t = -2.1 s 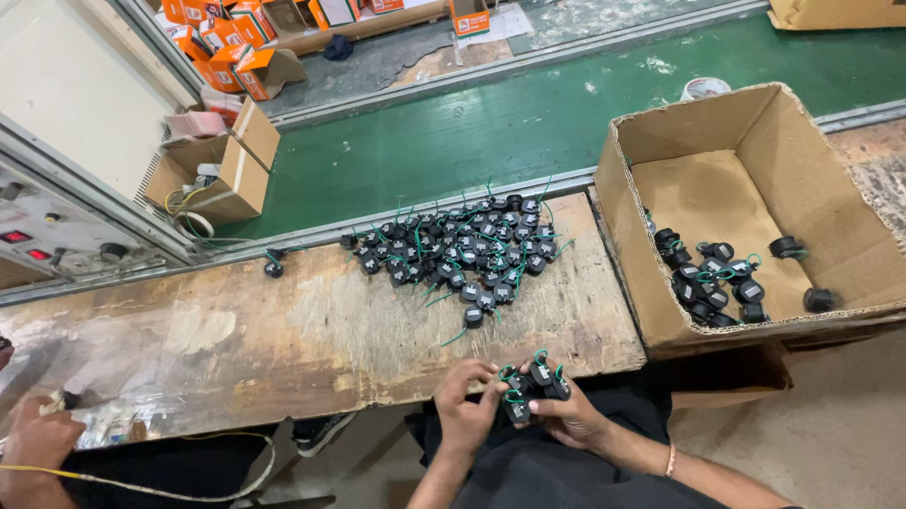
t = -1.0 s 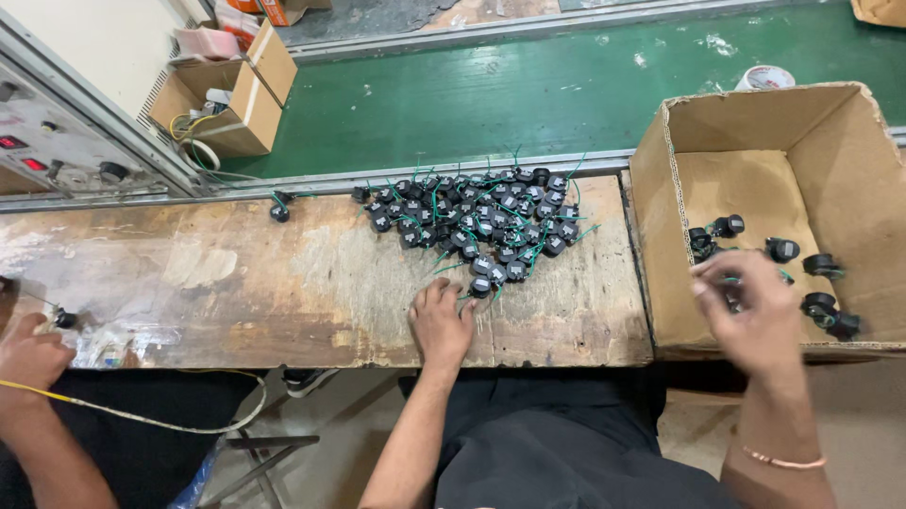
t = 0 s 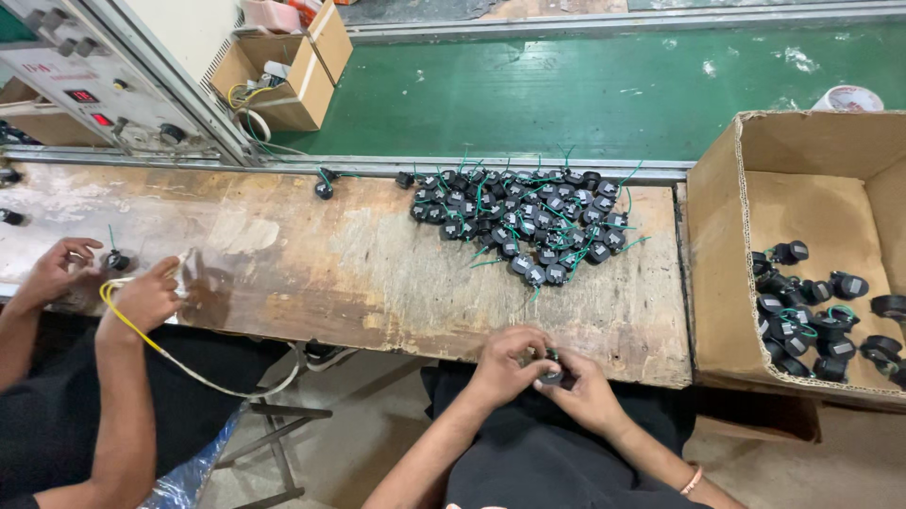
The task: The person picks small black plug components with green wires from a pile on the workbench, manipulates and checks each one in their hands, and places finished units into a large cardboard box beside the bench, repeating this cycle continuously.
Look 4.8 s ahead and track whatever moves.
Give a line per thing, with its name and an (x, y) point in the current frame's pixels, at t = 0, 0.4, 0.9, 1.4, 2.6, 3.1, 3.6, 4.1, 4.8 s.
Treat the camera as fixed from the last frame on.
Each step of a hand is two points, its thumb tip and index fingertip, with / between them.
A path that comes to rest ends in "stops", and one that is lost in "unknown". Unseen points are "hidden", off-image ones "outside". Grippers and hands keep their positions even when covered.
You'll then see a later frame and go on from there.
black plug with green wire: hidden hidden hidden (481, 253) (536, 383) (552, 370) hidden hidden hidden
black plug with green wire: hidden hidden hidden hidden (468, 260) (468, 260) (544, 360) (541, 381) (546, 378)
bunch of black plugs with green wires: hidden hidden hidden hidden (536, 380) (552, 370) (545, 363) (546, 381) (551, 376)
left hand: (552, 365)/(540, 355) (558, 360)/(557, 354) (490, 259)/(481, 239) (483, 247)/(482, 235) (537, 368)/(522, 357) (456, 278)/(447, 252) (531, 332)/(535, 322) (549, 364)/(533, 355) (550, 366)/(545, 357)
right hand: (536, 384)/(537, 354) (545, 377)/(550, 349) (538, 381)/(536, 357) (547, 388)/(541, 355) (526, 389)/(528, 359) (540, 382)/(538, 348) (538, 385)/(536, 343) (523, 397)/(531, 371) (535, 394)/(539, 372)

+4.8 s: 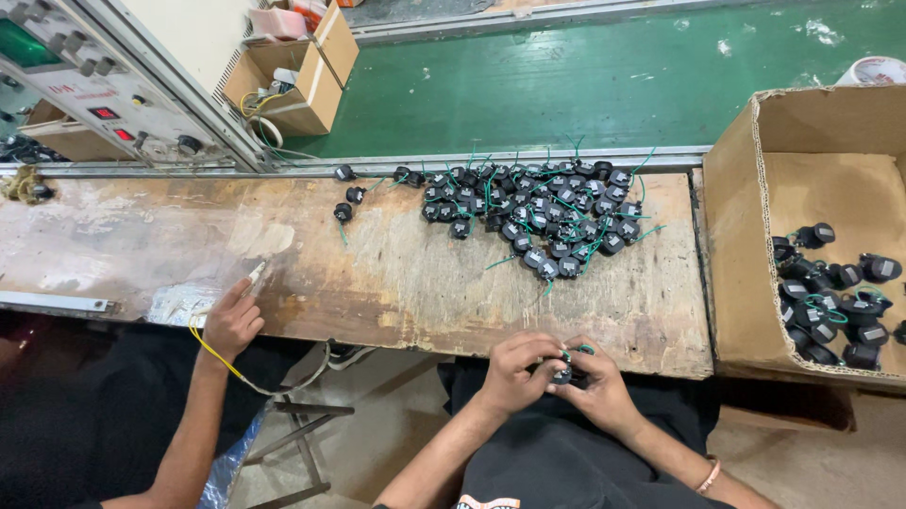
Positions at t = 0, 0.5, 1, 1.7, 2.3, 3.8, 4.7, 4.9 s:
black plug with green wire: (559, 372) (561, 369) (578, 383) (597, 378) (581, 384) (618, 358) (614, 349) (609, 360)
black plug with green wire: hidden hidden hidden (440, 280) (560, 375) (597, 338) (594, 325) (588, 339)
black plug with green wire: hidden hidden hidden hidden hidden (484, 291) (560, 352) (568, 357)
bunch of black plugs with green wires: (565, 370) (567, 368) (578, 380) (591, 374) (576, 382) (602, 350) (597, 336) (587, 352)
left hand: (562, 360)/(557, 351) (567, 355)/(556, 351) (463, 220)/(440, 195) (423, 265)/(424, 257) (557, 373)/(542, 364) (481, 280)/(459, 256) (550, 328)/(548, 314) (566, 333)/(561, 318)
right hand: (549, 389)/(552, 366) (548, 384)/(554, 361) (544, 392)/(565, 382) (561, 377)/(561, 352) (544, 390)/(549, 357) (593, 353)/(585, 326) (599, 348)/(586, 319) (581, 357)/(577, 321)

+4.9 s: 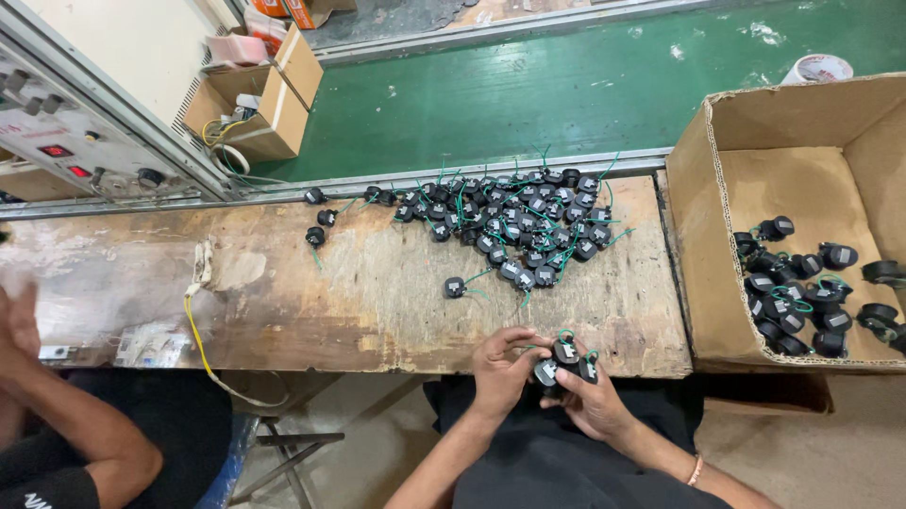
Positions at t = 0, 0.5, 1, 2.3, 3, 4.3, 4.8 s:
black plug with green wire: (454, 287) (454, 287) (454, 287) (435, 295) (543, 391) hidden hidden
bunch of black plugs with green wires: (565, 365) (563, 367) (555, 371) (572, 360) (568, 357) (703, 337) hidden
left hand: (543, 348)/(536, 333) (534, 364)/(537, 356) (539, 372)/(520, 360) (437, 292)/(441, 280) (540, 369)/(545, 362) (450, 307)/(443, 298) (436, 310)/(424, 297)
right hand: (559, 371)/(553, 334) (551, 375)/(555, 338) (538, 383)/(543, 349) (579, 366)/(567, 332) (566, 370)/(560, 320) (685, 357)/(709, 316) unknown

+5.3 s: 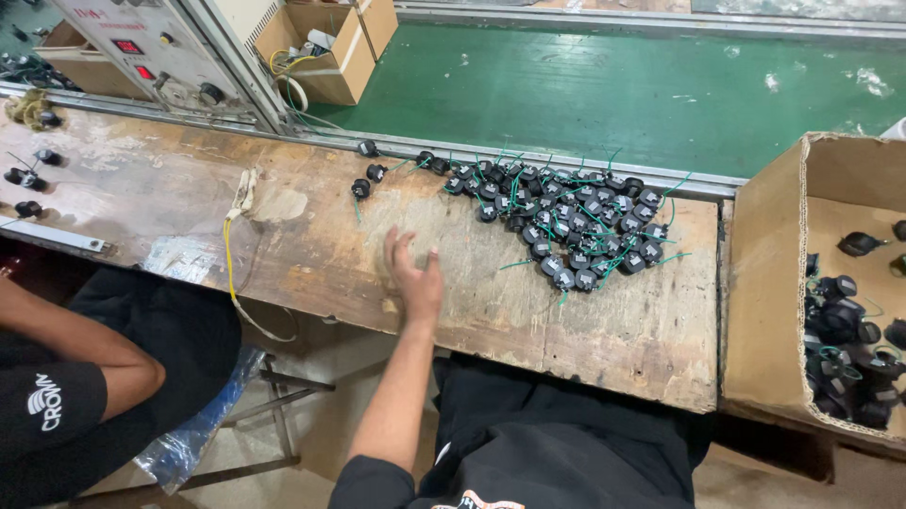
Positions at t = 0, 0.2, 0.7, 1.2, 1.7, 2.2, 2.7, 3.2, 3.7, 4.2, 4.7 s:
black plug with green wire: (361, 188) (361, 188) (395, 218) (430, 248) (465, 278) (601, 383) (587, 404) (589, 403) (583, 410) (583, 414) hidden
black plug with green wire: (375, 173) (375, 173) (398, 159) (545, 208) (545, 208) (545, 208) (545, 208) (545, 208) (545, 208) (512, 239) (606, 371)
black plug with green wire: (367, 147) (367, 147) (384, 147) (446, 183) stops
left hand: (437, 247)/(414, 230) (399, 201)/(364, 182) (417, 148)/(386, 122) (491, 239)/(484, 208) (486, 278)/(484, 264) (587, 367)/(599, 353) (585, 391)/(597, 381) (595, 394)/(595, 383) (586, 360)/(579, 344) (504, 253)/(493, 235) (577, 356)/(584, 345)
right hand: (881, 354)/(898, 345) (784, 378)/(784, 371) (628, 434)/(619, 429) (590, 417)/(583, 415) (597, 410)/(590, 390) (588, 397)/(592, 361) (574, 414)/(570, 399) (568, 409)/(566, 390) (565, 414)/(574, 401) (566, 417)/(567, 383) (567, 403)/(574, 367)

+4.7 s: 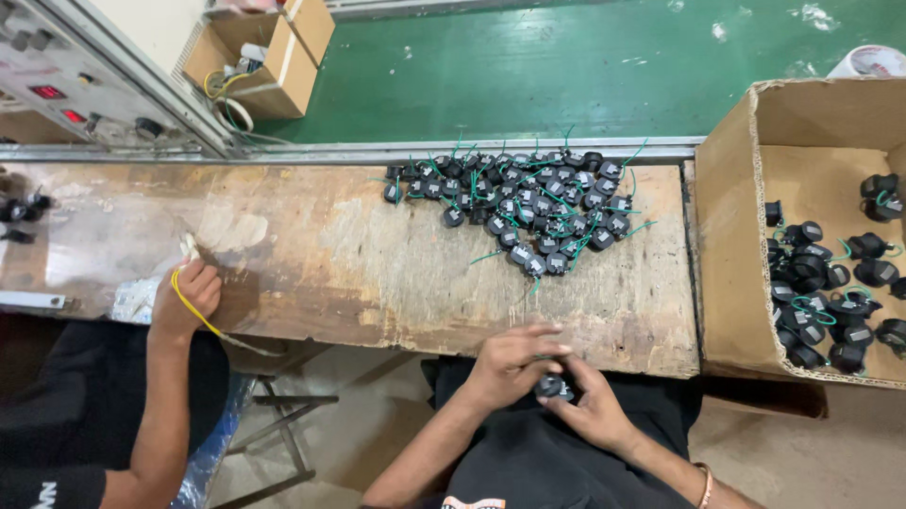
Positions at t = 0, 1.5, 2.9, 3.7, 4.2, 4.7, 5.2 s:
black plug with green wire: (551, 386) (575, 405) hidden hidden hidden hidden hidden
black plug with green wire: hidden (508, 236) (564, 388) (564, 393) (568, 399) (581, 404) (611, 377)
black plug with green wire: hidden hidden (507, 249) (507, 249) (507, 249) (507, 249) (530, 353)
bunch of black plugs with green wires: (555, 386) (568, 392) (566, 386) (565, 391) (568, 396) (580, 401) (603, 373)
left hand: (543, 355)/(547, 342) (518, 279)/(509, 243) (572, 368)/(581, 354) (555, 372)/(544, 359) (475, 277)/(465, 262) (473, 268)/(470, 264) (525, 323)/(510, 321)
right hand: (545, 398)/(547, 361) (555, 400)/(542, 385) (544, 400)/(546, 369) (548, 409)/(551, 378) (545, 417)/(552, 396) (550, 418)/(566, 405) (578, 380)/(578, 344)

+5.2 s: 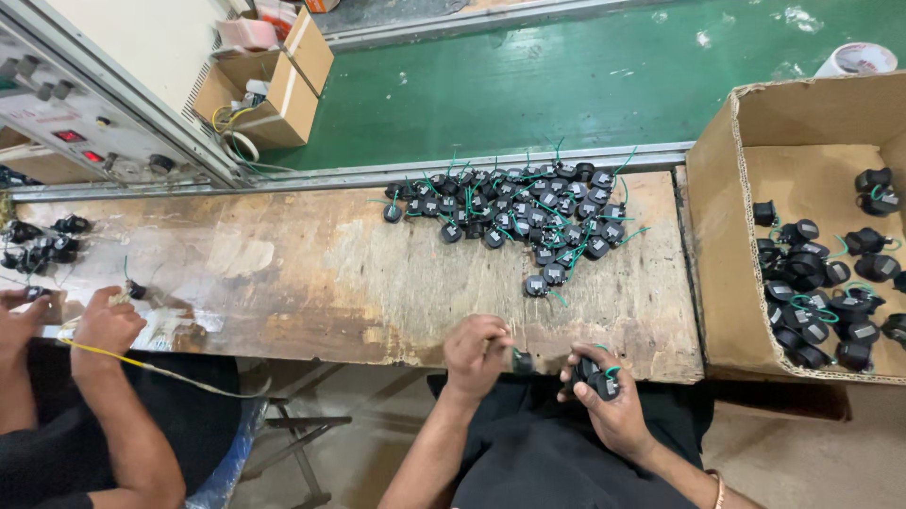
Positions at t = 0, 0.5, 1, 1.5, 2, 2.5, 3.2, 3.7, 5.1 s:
black plug with green wire: (604, 383) (593, 401) (587, 400) (595, 398) (596, 402) (597, 398) (596, 376) (610, 378) hidden
black plug with green wire: (521, 362) (562, 392) (559, 389) (566, 386) (567, 390) (567, 386) (573, 359) (591, 359) (605, 366)
black plug with green wire: hidden hidden hidden hidden hidden (517, 269) (551, 385) (564, 374) (578, 383)
bunch of black plugs with green wires: (596, 379) (576, 396) (573, 394) (579, 392) (581, 395) (581, 391) (573, 371) (583, 370) (595, 377)
left hand: (516, 332)/(501, 331) (548, 350)/(551, 349) (562, 370)/(544, 358) (510, 282)/(503, 257) (516, 271)/(495, 231) (525, 284)/(518, 255) (546, 373)/(545, 363) (544, 364)/(552, 358) (507, 259)/(486, 239)
right hand: (572, 387)/(571, 351) (558, 408)/(557, 379) (554, 408)/(556, 378) (562, 406)/(557, 375) (563, 410)/(558, 378) (564, 404)/(557, 375) (578, 382)/(569, 346) (583, 380)/(583, 347) (597, 389)/(593, 353)

